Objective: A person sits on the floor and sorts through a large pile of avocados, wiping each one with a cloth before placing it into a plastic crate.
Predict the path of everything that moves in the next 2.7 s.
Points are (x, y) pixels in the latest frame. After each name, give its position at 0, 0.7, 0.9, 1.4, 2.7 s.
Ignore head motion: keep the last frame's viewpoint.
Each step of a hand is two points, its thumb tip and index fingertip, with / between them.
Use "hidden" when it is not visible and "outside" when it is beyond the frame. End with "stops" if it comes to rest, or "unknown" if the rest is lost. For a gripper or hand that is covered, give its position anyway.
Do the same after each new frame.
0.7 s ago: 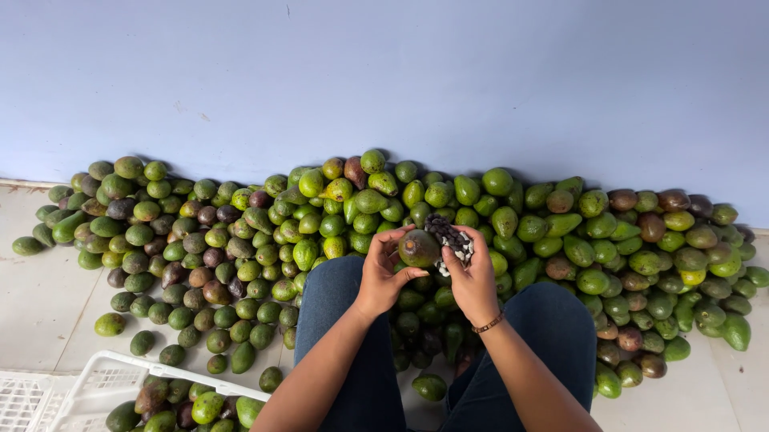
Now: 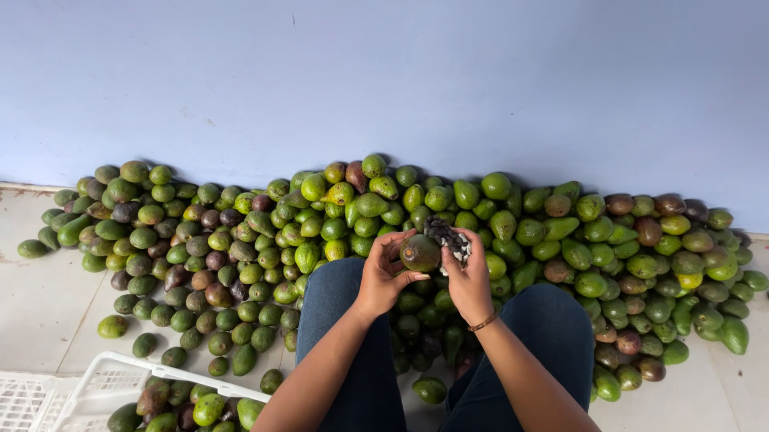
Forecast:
green-brown avocado: (421, 252) (419, 266) (418, 266) (419, 283) (277, 293)
black and white checkered cloth: (449, 242) (442, 249) (445, 269) (446, 271) (414, 282)
left hand: (426, 273)/(407, 237) (425, 281)/(416, 248) (421, 285)/(411, 252) (423, 300)/(415, 267) (287, 291)/(265, 290)
right hand: (445, 248)/(452, 232) (437, 258)/(443, 241) (440, 261)/(440, 251) (441, 266)/(442, 259) (420, 275)/(425, 261)

